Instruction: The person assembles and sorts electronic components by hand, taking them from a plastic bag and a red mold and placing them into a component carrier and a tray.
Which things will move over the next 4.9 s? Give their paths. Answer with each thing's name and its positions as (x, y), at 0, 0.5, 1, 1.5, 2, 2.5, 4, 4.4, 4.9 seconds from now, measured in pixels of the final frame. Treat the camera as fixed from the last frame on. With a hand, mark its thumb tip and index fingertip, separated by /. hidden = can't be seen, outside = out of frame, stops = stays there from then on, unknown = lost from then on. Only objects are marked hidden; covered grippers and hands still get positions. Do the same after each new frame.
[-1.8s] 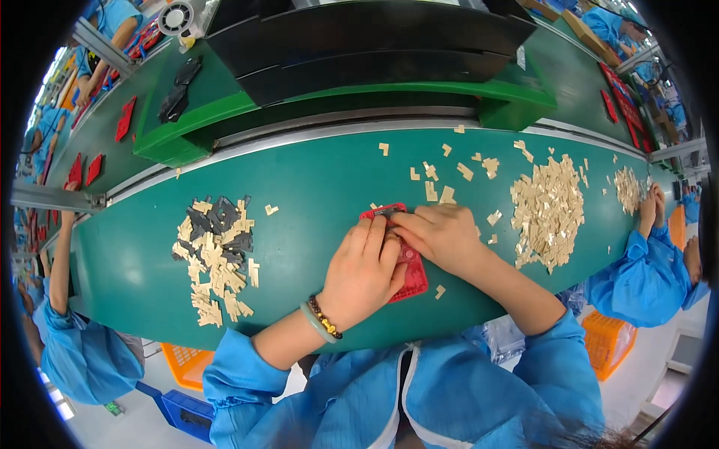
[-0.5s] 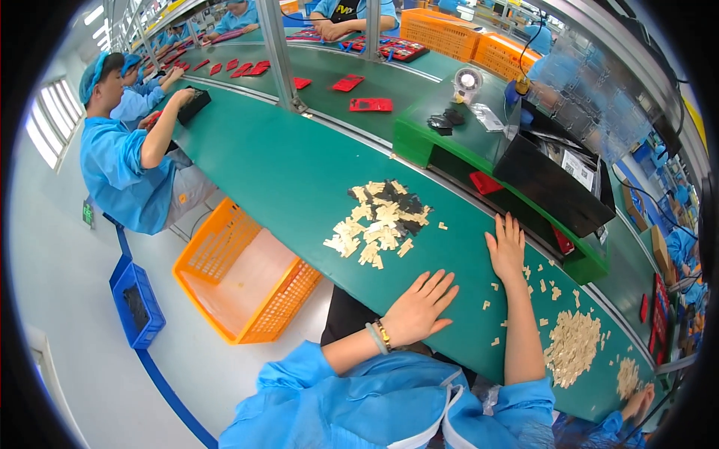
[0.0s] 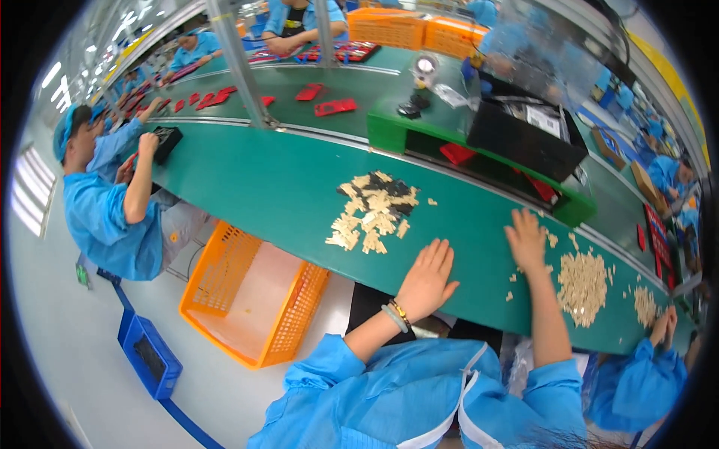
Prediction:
clear plastic bag with black sheets and white label: (452, 97) (452, 97) (452, 97) (443, 89) (481, 212) (486, 257) (495, 231) stops
stack of black adhesive sheets: (420, 101) (420, 101) (420, 101) (420, 101) (420, 101) (415, 104) (492, 246) (487, 250) (486, 247)
left hand: (454, 284)/(449, 251) (392, 247)/(377, 214) (422, 144)/(427, 123) (440, 91)/(436, 94) (457, 197)/(461, 199) (416, 120)/(404, 108) (478, 258)/(477, 240) (472, 252)/(469, 263) (484, 257)/(487, 238)
right hand: (507, 230)/(516, 211) (469, 272)/(473, 242) (553, 238)/(556, 230) (545, 261)/(543, 250) (491, 231)/(500, 203) (499, 264)/(501, 243) (495, 249)/(497, 226) (495, 267)/(502, 238) (497, 261)/(502, 233)

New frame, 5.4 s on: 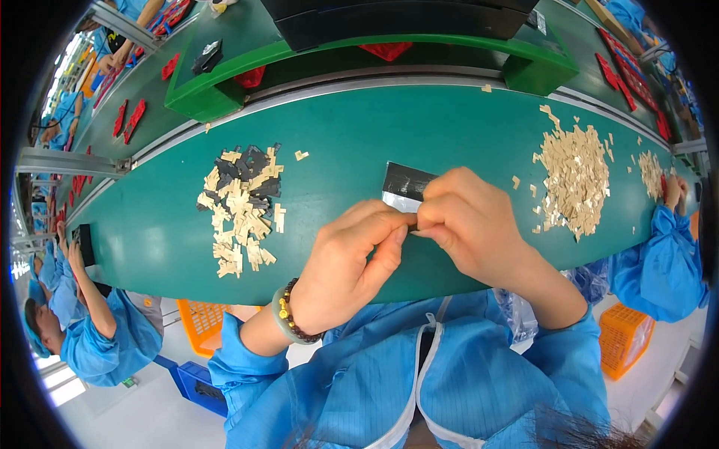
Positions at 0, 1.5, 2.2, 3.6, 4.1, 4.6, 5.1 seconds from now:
stack of black adhesive sheets: (411, 227) (414, 222) (419, 224) (419, 223) (416, 237) (413, 186) (401, 205)
left hand: (399, 236)/(410, 227) (402, 228)/(406, 219) (404, 226)/(403, 218) (404, 225)/(413, 214) (403, 222)/(415, 216) (411, 227)/(379, 150) (410, 235)/(411, 242)
right hand: (419, 230)/(425, 223) (427, 223)/(434, 210) (432, 227)/(443, 218) (441, 226)/(438, 212) (439, 226)/(436, 215) (440, 179)/(453, 141) (440, 232)/(430, 206)

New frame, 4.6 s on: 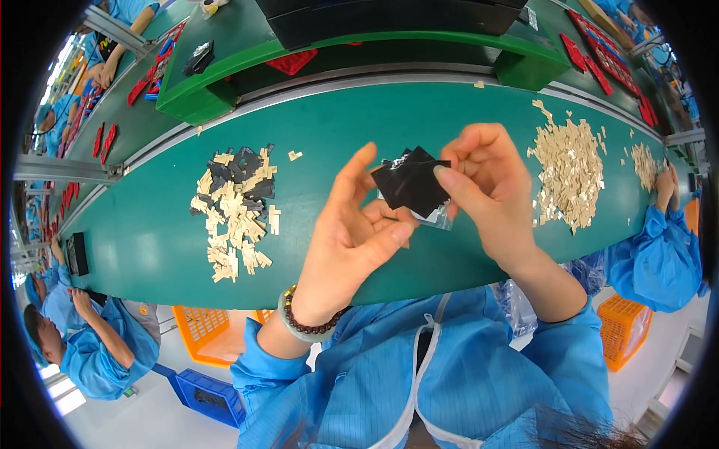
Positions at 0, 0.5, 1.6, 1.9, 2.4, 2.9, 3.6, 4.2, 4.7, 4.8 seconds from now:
stack of black adhesive sheets: (412, 183) (402, 203) (391, 202) (398, 196) (401, 203) (426, 215) (440, 262) (400, 261) (406, 232) (404, 228)
left hand: (411, 224)/(375, 148) (410, 233)/(410, 240) (398, 235)/(396, 232) (403, 231)/(403, 226) (394, 217)/(389, 194) (398, 250)/(396, 236) (407, 304)/(424, 299) (381, 281)/(405, 281) (396, 237)/(373, 241) (390, 229)/(378, 250)
right hand: (438, 176)/(450, 138) (439, 229)/(429, 203) (418, 231)/(417, 218) (416, 230)/(413, 209) (426, 227)/(428, 219) (441, 230)/(446, 226) (453, 205)/(452, 204) (427, 271)/(412, 258) (432, 242)/(420, 228) (431, 241)/(419, 226)

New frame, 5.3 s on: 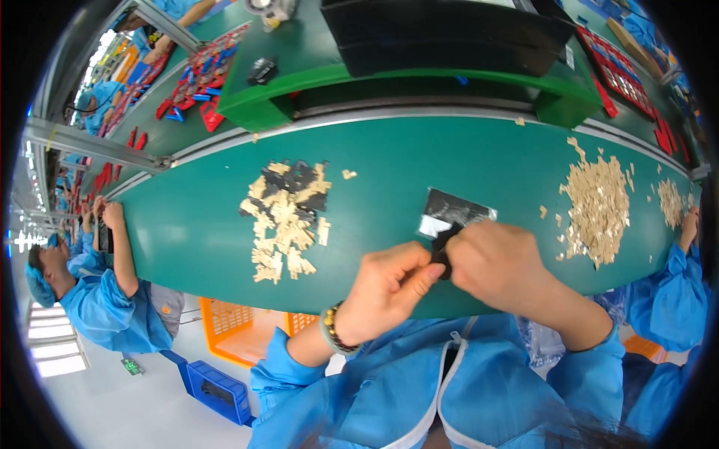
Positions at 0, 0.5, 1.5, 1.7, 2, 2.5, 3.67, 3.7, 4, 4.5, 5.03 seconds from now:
stack of black adhesive sheets: (443, 249) (293, 50) (314, 57) stops
black adhesive sheet: hidden (481, 181) (456, 209) (455, 211) (448, 247) (452, 231) (449, 248) (451, 248) (456, 268) (467, 276) (456, 265)
left hand: (437, 269)/(424, 275) (282, 57)/(273, 72) (450, 253)/(456, 229) (446, 252)/(452, 231) (429, 253)/(435, 240) (449, 278)/(440, 255) (444, 292)/(441, 268) (444, 292)/(442, 268) (439, 306)/(445, 289) (449, 294)/(445, 293) (440, 266)/(444, 266)
right hand: (461, 260)/(460, 258) (495, 171)/(493, 171) (462, 236)/(470, 248) (461, 240)/(464, 256) (459, 261)/(467, 283) (460, 257)/(465, 284) (456, 273)/(464, 305) (456, 273)/(464, 306) (459, 300)/(464, 330) (464, 301)/(467, 321) (463, 271)/(475, 250)

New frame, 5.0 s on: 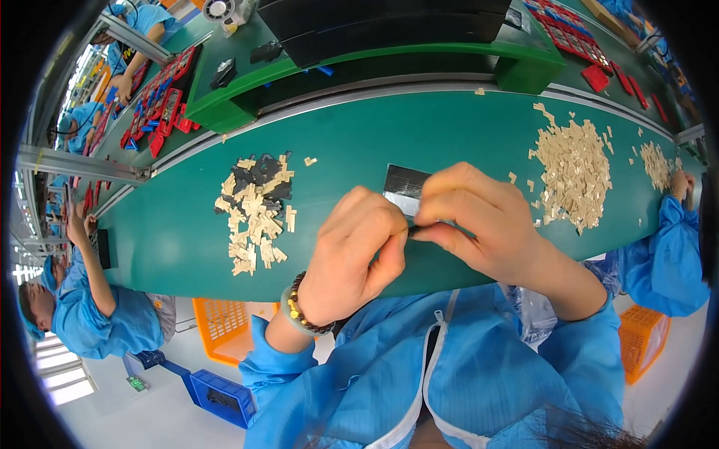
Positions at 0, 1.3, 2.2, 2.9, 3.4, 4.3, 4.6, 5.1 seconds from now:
black adhesive sheet: (411, 229) (406, 201) (397, 210) (398, 215) stops
left hand: (396, 234)/(397, 231) (399, 273)/(396, 256) (396, 273)/(398, 260) (395, 275)/(394, 267) (394, 274)/(396, 267) (395, 274)/(397, 268) (394, 273)/(396, 265) (390, 270)/(391, 262)
right hand: (420, 236)/(427, 210) (414, 196)/(414, 189) (402, 198)/(405, 198) (401, 202)/(405, 204) (402, 203)/(405, 203) (402, 204)/(407, 203) (402, 204)/(405, 202) (418, 213)/(403, 199)

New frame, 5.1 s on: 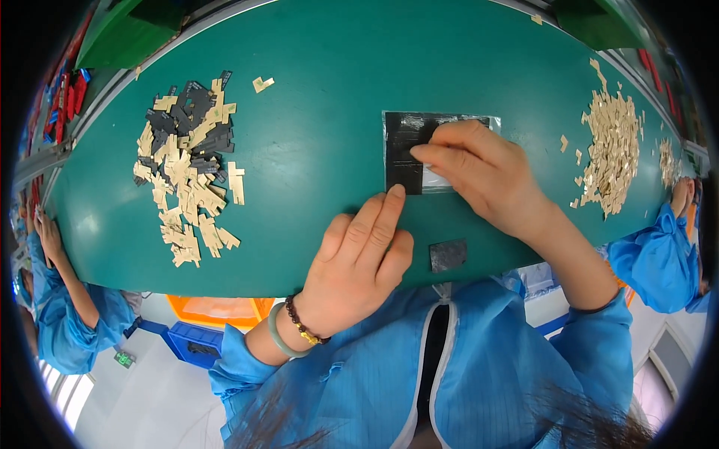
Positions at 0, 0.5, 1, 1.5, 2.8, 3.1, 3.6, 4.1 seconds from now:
black adhesive sheet: (404, 173) (406, 169) (404, 169) (416, 177) (410, 184) (405, 183) (411, 188) (420, 236)
left hand: (391, 247)/(394, 238) (392, 182)/(403, 146) (388, 164)/(399, 146) (403, 193)/(423, 164) (362, 244)/(377, 209) (362, 246)/(377, 211) (364, 242)/(374, 214) (382, 231)/(400, 181)
right hand: (439, 169)/(422, 150) (441, 174)/(425, 137) (435, 173)/(419, 139) (436, 199)/(418, 165) (416, 176)/(429, 175) (413, 175)/(426, 173) (416, 183)/(428, 181) (442, 225)/(442, 213)

